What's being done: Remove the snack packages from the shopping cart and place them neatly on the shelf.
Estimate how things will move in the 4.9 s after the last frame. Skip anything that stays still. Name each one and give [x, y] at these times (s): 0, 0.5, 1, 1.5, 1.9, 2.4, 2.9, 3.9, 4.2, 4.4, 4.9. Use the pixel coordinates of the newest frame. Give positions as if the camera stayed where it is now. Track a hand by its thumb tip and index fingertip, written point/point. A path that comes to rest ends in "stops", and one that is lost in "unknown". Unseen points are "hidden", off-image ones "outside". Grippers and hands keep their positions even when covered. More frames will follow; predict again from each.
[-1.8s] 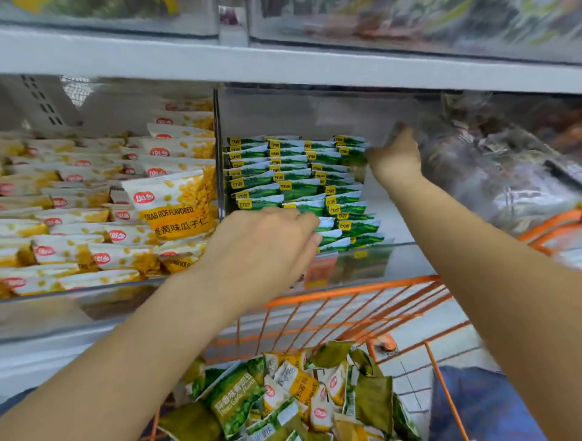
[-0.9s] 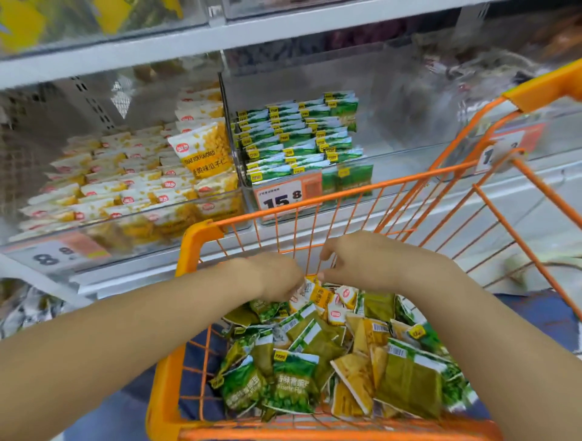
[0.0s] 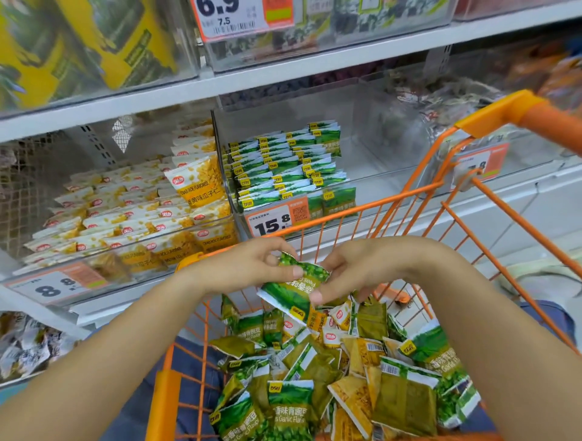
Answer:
green garlic pea packet: [293, 286] [307, 228] [353, 154] [337, 142] [332, 146] [331, 146] [331, 146] [331, 146] [331, 146] hidden hidden
green garlic pea packet: [405, 397] [405, 397] [405, 397] [405, 397] [405, 397] [405, 397] [401, 375] [280, 217] [243, 205] [314, 157] [341, 151]
left hand: [308, 269]/[304, 262] [313, 237]/[311, 215] [287, 189]/[303, 171] [309, 189]/[304, 185] [308, 192]/[305, 187] [332, 252]/[327, 259] [406, 375]/[394, 337] [277, 215]/[272, 210] [249, 211]/[247, 198] [274, 207]/[270, 188] [282, 198]/[278, 205]
right hand: [304, 294]/[311, 272] [305, 199]/[308, 204] [344, 144]/[351, 152] [348, 136]/[348, 129] [333, 147]/[349, 123] [321, 191]/[336, 206] [348, 260]/[363, 261] [284, 211]/[293, 217] [244, 216]/[263, 209] [309, 163]/[325, 149] [350, 147]/[355, 140]

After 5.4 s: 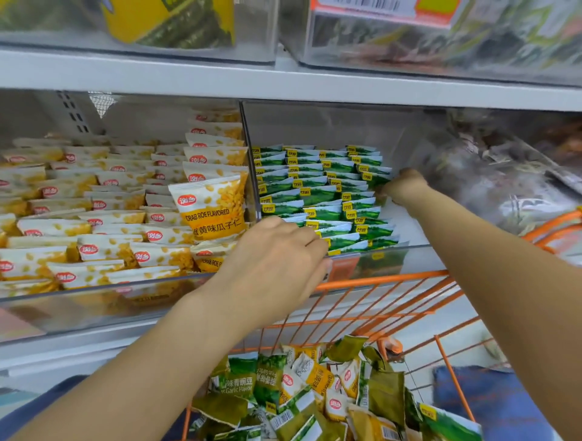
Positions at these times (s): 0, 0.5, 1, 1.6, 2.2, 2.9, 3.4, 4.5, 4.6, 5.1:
green garlic pea packet: [449, 426] [449, 426] [427, 438] [394, 288] [405, 199] [379, 187] [386, 195] stops
yellow sunflower seed packet: hidden hidden hidden hidden hidden hidden hidden [385, 399] [376, 375] [268, 265]
left hand: [330, 255]/[312, 259] [388, 331]/[372, 309] [363, 375]/[359, 369] [390, 282]/[386, 285] [331, 233]/[312, 242] [327, 230]/[308, 245] [372, 282]/[365, 275] [368, 368]/[359, 367] [385, 372]/[378, 371] [275, 293]/[275, 267]
right hand: [378, 191]/[397, 179] [445, 381]/[454, 380] outside/[458, 440] [394, 277]/[386, 281] [418, 202]/[422, 193] [377, 201]/[387, 198] [423, 195]/[419, 207] [411, 410]/[373, 365] [396, 392]/[367, 335] [291, 280]/[291, 245]

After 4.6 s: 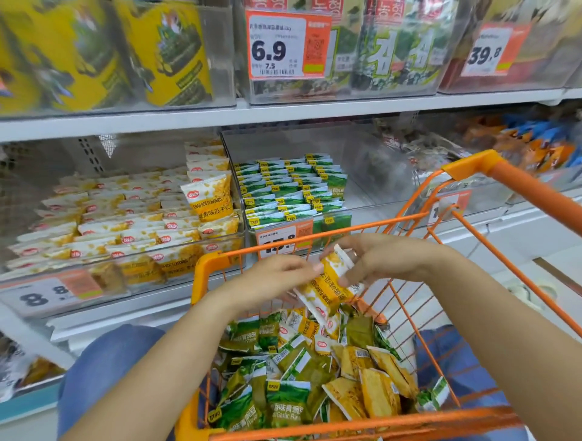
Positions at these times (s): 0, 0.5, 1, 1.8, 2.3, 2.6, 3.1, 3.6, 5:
yellow sunflower seed packet: [327, 284] [248, 219] [143, 172] [171, 157] [174, 158] [174, 158] [174, 158] [174, 158] hidden
yellow sunflower seed packet: [394, 369] [394, 369] [394, 369] [394, 369] [394, 369] [394, 369] [373, 338] [286, 234] [170, 159]
left hand: [324, 267]/[326, 277] [252, 225]/[251, 216] [146, 171]/[130, 176] [167, 148]/[166, 156] [227, 199]/[238, 193] [310, 328]/[303, 315] [299, 298]/[291, 296] [288, 235]/[279, 217] [173, 155]/[145, 148]
right hand: [337, 286]/[320, 263] [262, 223]/[260, 206] [222, 205]/[243, 181] [229, 209]/[237, 182] [299, 208]/[309, 225] [369, 338]/[378, 328] [358, 322]/[381, 327] [312, 236]/[308, 247] [229, 201]/[237, 184]

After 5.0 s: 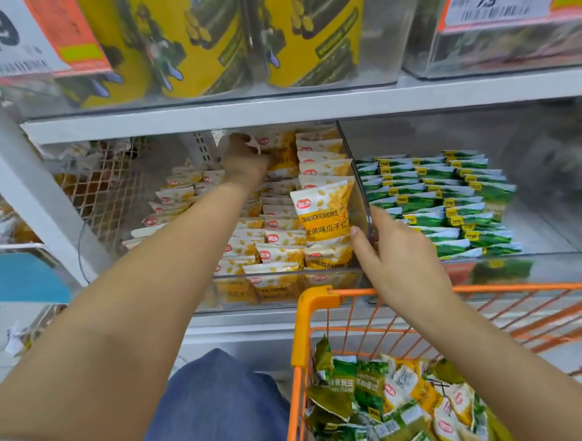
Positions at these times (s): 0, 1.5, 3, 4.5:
yellow sunflower seed packet: [276, 153] [296, 184] hidden hidden
yellow sunflower seed packet: hidden [479, 416] [273, 153] [286, 170]
left hand: [280, 149]/[251, 139] [483, 381]/[459, 354] [277, 160]/[268, 158] [427, 374]/[419, 368]
right hand: [351, 221]/[360, 195] [488, 399]/[477, 394] [342, 243]/[361, 201] outside

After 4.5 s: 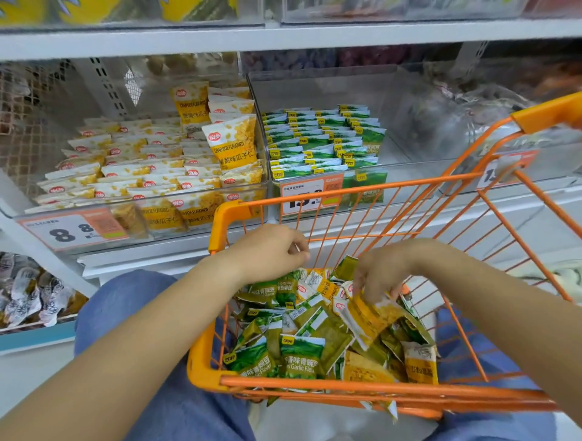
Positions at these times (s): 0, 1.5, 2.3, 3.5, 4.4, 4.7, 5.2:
yellow sunflower seed packet: [366, 316] [185, 108] [192, 108] stops
green garlic pea packet: hidden hidden hidden [322, 205] [387, 144] [378, 142] [373, 142]
left hand: [312, 252]/[310, 254] [192, 119]/[177, 116] [305, 247]/[301, 244] [318, 209]/[305, 211] [335, 170]/[330, 176] [333, 168]/[330, 178] [334, 171]/[334, 172]
right hand: [370, 299]/[361, 300] [248, 159]/[264, 137] [295, 249]/[307, 252] [335, 166]/[331, 191] [400, 144]/[401, 136] [386, 145]/[384, 134] [395, 127]/[396, 103]

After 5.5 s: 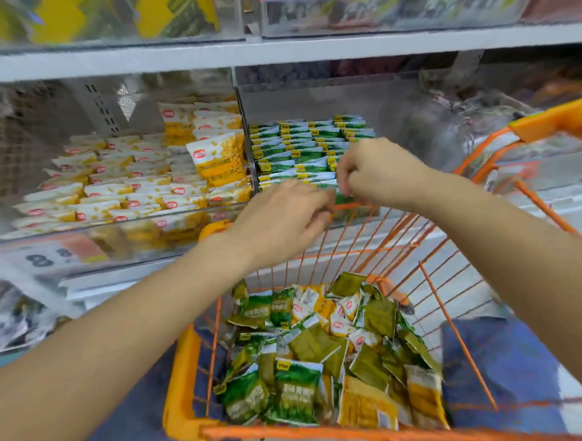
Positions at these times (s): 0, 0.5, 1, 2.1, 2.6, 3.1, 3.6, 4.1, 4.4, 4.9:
green garlic pea packet: [296, 391] [295, 388] [294, 275] [375, 161] [370, 159] [370, 159] [370, 159] [370, 159] [370, 159] hidden
green garlic pea packet: hidden hidden hidden hidden hidden hidden hidden [324, 299] [305, 244] [362, 171]
left hand: [327, 211]/[326, 211] [288, 315]/[279, 303] [316, 270]/[306, 261] [311, 184]/[300, 201] [311, 182]/[300, 201] [296, 285]/[295, 281] [285, 285]/[275, 275] [292, 254]/[298, 246] [309, 238]/[299, 242] [322, 179]/[314, 168]
right hand: [354, 177]/[345, 191] [297, 374]/[316, 370] [309, 255]/[310, 258] [386, 158]/[389, 154] [385, 152]/[398, 131] [324, 276]/[319, 271] [318, 376]/[287, 321] [328, 306]/[328, 295] [312, 247]/[304, 234] [358, 173]/[368, 165]

